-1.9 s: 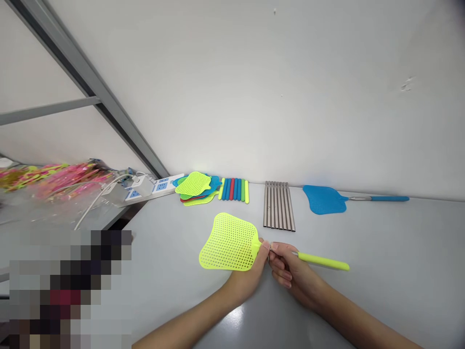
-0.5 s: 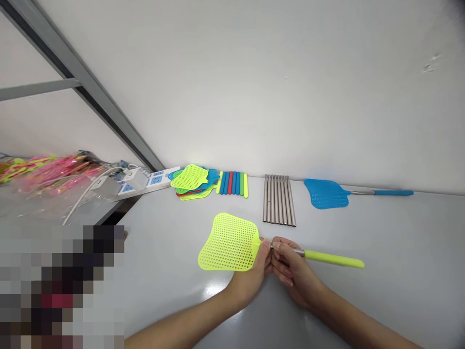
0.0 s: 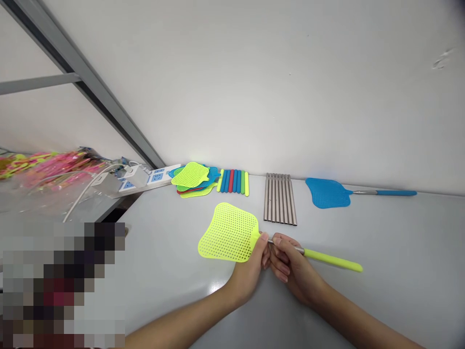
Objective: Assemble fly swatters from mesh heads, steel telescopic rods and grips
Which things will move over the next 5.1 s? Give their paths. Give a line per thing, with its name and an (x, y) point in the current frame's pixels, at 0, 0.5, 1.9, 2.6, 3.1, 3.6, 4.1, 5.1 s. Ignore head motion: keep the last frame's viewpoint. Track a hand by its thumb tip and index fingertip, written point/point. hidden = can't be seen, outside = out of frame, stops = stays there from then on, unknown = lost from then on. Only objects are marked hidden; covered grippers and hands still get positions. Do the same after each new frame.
neon yellow fly swatter with steel rod: (275, 243) (277, 242) (279, 243) (284, 239) (281, 242) (281, 245) stops
left hand: (265, 234)/(264, 259) (254, 230)/(261, 257) (263, 235)/(269, 261) (272, 254)/(285, 247) (263, 244)/(276, 244) (263, 242)/(268, 252) stops
right hand: (275, 239)/(283, 257) (275, 235)/(273, 253) (275, 235)/(278, 257) (276, 231)/(278, 251) (276, 229)/(274, 254) (269, 235)/(275, 258) (270, 239)/(278, 259) (271, 239)/(280, 258)

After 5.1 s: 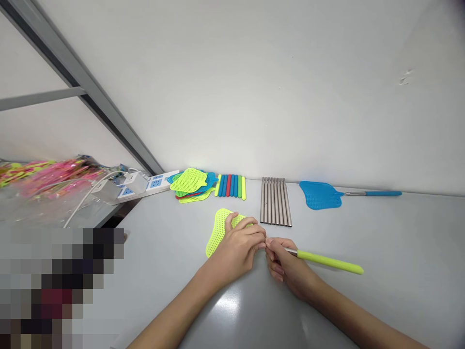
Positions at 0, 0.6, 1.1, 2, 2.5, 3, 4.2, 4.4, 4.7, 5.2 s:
left hand: (257, 241)/(265, 252) (258, 239)/(263, 250) (258, 239)/(263, 248) (236, 215)/(232, 203) (243, 222)/(239, 211) (245, 225)/(241, 211) (250, 230)/(249, 211) (250, 232)/(259, 218) (250, 235)/(257, 232) (251, 241)/(258, 243)
right hand: (267, 240)/(275, 257) (267, 241)/(276, 257) (267, 241)/(277, 258) (269, 234)/(274, 255) (269, 234)/(272, 255) (270, 232)/(272, 254) (270, 234)/(272, 255) (271, 232)/(272, 253) (273, 231)/(273, 252) (269, 235)/(270, 257)

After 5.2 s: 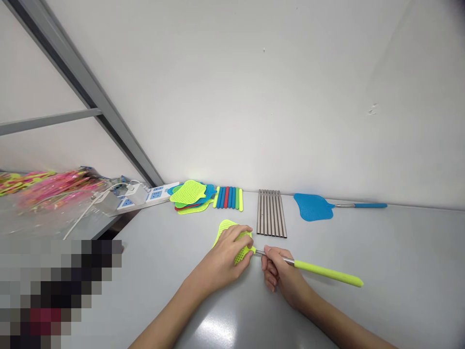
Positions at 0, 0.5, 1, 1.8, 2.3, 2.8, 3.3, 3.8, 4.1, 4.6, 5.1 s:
neon yellow fly swatter with steel rod: (278, 257) (274, 263) (273, 265) (275, 264) (274, 264) (273, 262) (272, 257) (274, 257) (274, 257) (273, 257) (272, 253)
left hand: (249, 251)/(255, 253) (241, 273)/(248, 270) (246, 271)/(253, 275) (239, 270)/(247, 269) (241, 273)/(252, 275) (258, 261)/(259, 273) (258, 257)/(258, 270) (260, 256)/(256, 265) (258, 255)/(253, 264) (256, 256)/(250, 264) (266, 269)/(284, 255)
right hand: (265, 246)/(266, 268) (260, 255)/(265, 279) (259, 257)/(265, 282) (259, 254)/(264, 279) (260, 255)/(266, 280) (260, 252)/(265, 274) (260, 252)/(270, 270) (262, 250)/(268, 266) (262, 249)/(270, 266) (262, 248)/(270, 268) (268, 245)/(275, 262)

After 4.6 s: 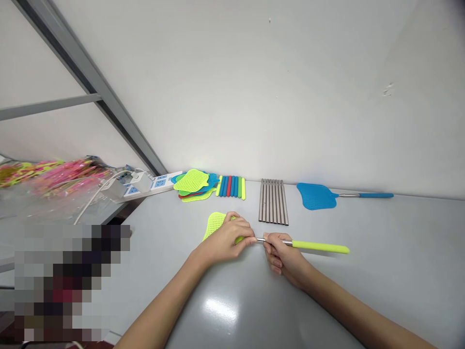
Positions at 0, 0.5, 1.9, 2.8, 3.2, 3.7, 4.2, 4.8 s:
neon yellow fly swatter with steel rod: (274, 241) (273, 238) (277, 232) (270, 239) (270, 236) stops
left hand: (257, 241)/(251, 248) (266, 252)/(284, 239) (269, 238)/(274, 255) (243, 224)/(258, 242) (249, 223)/(256, 240) (245, 220)/(254, 238) (243, 219)/(252, 237) (242, 220)/(251, 234)
right hand: (263, 233)/(271, 251) (269, 230)/(276, 246) (276, 224)/(276, 245) (268, 231)/(270, 253) (270, 229)/(280, 249) (271, 230)/(281, 248) stops

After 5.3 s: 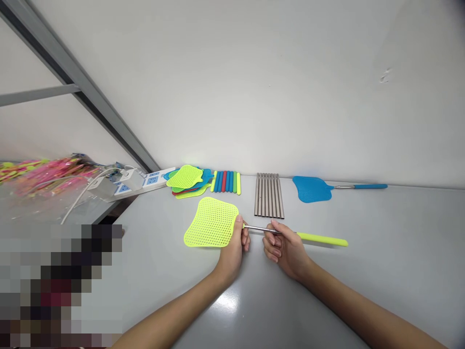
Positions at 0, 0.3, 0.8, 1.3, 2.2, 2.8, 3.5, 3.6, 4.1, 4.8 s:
left hand: (242, 216)/(245, 234) (244, 216)/(244, 235) (248, 219)/(249, 237) (258, 228)/(260, 247) (261, 230)/(260, 249) (252, 223)/(249, 226) (254, 226)/(248, 226) (254, 226)/(249, 226) (256, 227)/(249, 227) (256, 227)/(248, 230)
right hand: (272, 219)/(277, 242) (268, 223)/(275, 243) (267, 225)/(274, 243) (263, 227)/(267, 249) (264, 230)/(266, 252) (267, 227)/(270, 245) stops

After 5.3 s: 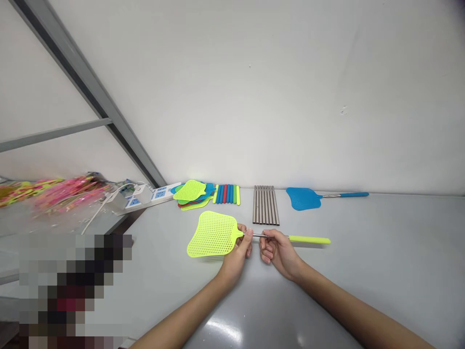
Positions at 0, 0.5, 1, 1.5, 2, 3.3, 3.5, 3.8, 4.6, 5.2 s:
neon yellow fly swatter with steel rod: (259, 236) (260, 237) (261, 239) (263, 242) (264, 241) (263, 243) (263, 243) (261, 247) (264, 238) (266, 233)
left hand: (252, 229)/(247, 234) (254, 231)/(248, 237) (252, 232)/(247, 237) (255, 235)/(250, 241) (257, 236)/(252, 247) (259, 237)/(254, 251) (259, 235)/(253, 251) (265, 239)/(257, 258) (265, 230)/(267, 252) (263, 224)/(263, 248)
right hand: (265, 230)/(266, 245) (265, 231)/(267, 247) (266, 234)/(266, 249) (267, 236)/(268, 251) (269, 235)/(269, 251) (267, 237)/(270, 253) (267, 237)/(269, 253) (266, 240)/(270, 255) (268, 232)/(274, 249) (267, 227)/(270, 243)

